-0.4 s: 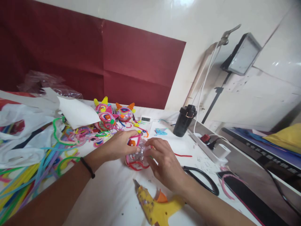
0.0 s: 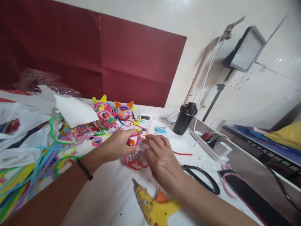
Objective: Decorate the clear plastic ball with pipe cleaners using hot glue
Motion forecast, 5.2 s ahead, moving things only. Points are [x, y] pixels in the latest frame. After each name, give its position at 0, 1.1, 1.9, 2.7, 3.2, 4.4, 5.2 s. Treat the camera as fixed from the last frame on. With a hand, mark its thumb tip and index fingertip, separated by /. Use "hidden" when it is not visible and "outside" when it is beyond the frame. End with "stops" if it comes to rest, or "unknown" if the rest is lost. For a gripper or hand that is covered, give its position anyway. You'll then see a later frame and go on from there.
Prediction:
right hand: [145, 151]/[143, 157] [142, 153]/[141, 158] [142, 152]/[140, 155] [146, 150]/[143, 152] [155, 147]/[151, 149] [147, 150]/[147, 159] [146, 153]/[147, 159]

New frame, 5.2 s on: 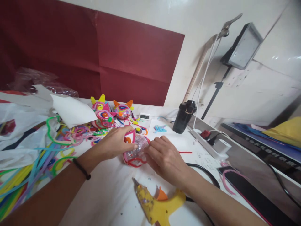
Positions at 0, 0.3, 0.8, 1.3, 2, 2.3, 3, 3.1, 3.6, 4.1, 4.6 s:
left hand: [135, 145]/[133, 138] [135, 145]/[133, 139] [135, 146]/[133, 139] [134, 146]/[133, 139] [136, 145]/[136, 135] [132, 150]/[136, 136] [135, 156]/[145, 153] [135, 155]/[144, 153] [134, 152]/[144, 151] [133, 155]/[139, 149] [129, 148]/[129, 145]
right hand: [146, 151]/[147, 157] [146, 149]/[147, 158] [146, 153]/[146, 158] [166, 136]/[163, 138] [152, 140]/[145, 138] [151, 141]/[143, 138] [150, 141]/[143, 138] [150, 141]/[143, 139] [147, 147]/[145, 139] [141, 154]/[145, 137] [141, 154]/[144, 138]

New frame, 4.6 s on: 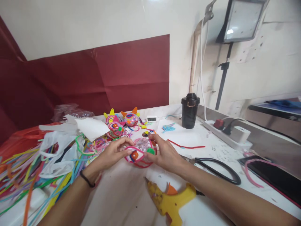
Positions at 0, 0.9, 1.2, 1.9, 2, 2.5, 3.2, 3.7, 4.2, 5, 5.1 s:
left hand: [133, 150]/[134, 147] [131, 149]/[135, 149] [133, 149]/[134, 146] [136, 157]/[134, 146] [137, 159]/[135, 146] [138, 156]/[137, 144] [134, 154]/[133, 143] [130, 156]/[128, 146] [128, 158]/[128, 147] [130, 161]/[130, 148] [131, 161]/[130, 147]
right hand: [146, 154]/[148, 140] [147, 151]/[152, 142] [148, 150]/[154, 142] [147, 150]/[152, 142] [147, 150]/[152, 142] [147, 149]/[151, 142] [146, 163]/[146, 137] [146, 163]/[146, 134] [145, 163]/[145, 136] [141, 158]/[147, 140] [141, 157]/[147, 140]

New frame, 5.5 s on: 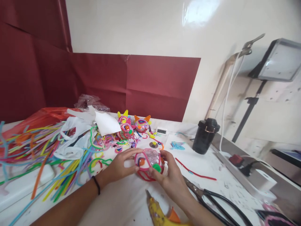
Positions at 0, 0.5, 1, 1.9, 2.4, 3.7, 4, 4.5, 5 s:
left hand: [139, 168]/[143, 153] [144, 167]/[145, 151] [144, 166]/[145, 152] [144, 165]/[149, 153] [145, 165]/[150, 155] [145, 165]/[150, 155] [144, 165]/[149, 155] [144, 164]/[150, 155] [148, 164]/[151, 155]
right hand: [153, 167]/[159, 153] [153, 166]/[159, 153] [151, 169]/[158, 154] [152, 169]/[156, 156] [153, 168]/[155, 162] [157, 169]/[153, 168] stops

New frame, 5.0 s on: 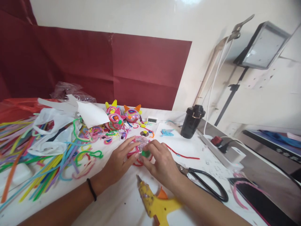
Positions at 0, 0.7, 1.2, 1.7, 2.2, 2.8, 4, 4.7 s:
left hand: [136, 153]/[140, 143] [136, 153]/[140, 143] [136, 154]/[140, 145] [135, 154]/[139, 145] [135, 153]/[139, 143] [135, 153]/[139, 144] [131, 147]/[132, 139] [132, 148]/[133, 139]
right hand: [142, 155]/[143, 154] [145, 155]/[141, 153] [149, 156]/[143, 155] [149, 154]/[142, 152] [145, 154]/[142, 153] [145, 149]/[146, 153] [154, 144]/[152, 147] [159, 138]/[157, 141]

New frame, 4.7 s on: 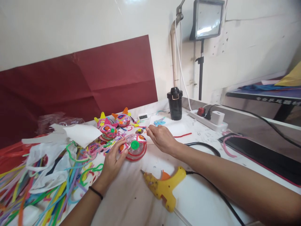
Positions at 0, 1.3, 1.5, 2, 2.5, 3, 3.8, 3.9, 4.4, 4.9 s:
left hand: [126, 149]/[126, 141] [122, 149]/[124, 141] [122, 148]/[124, 140] [123, 147]/[125, 139] [124, 147]/[126, 138] [125, 149]/[128, 135] [125, 149]/[127, 136] [125, 149]/[126, 137] [122, 150]/[125, 139] [120, 149]/[124, 138]
right hand: [148, 130]/[147, 135] [147, 142]/[135, 136] [147, 139]/[137, 133] [146, 143]/[136, 135] [147, 147]/[134, 138] [138, 147]/[134, 135] [129, 147]/[133, 135] [129, 147]/[133, 136] [130, 146]/[134, 138] [131, 146]/[135, 138]

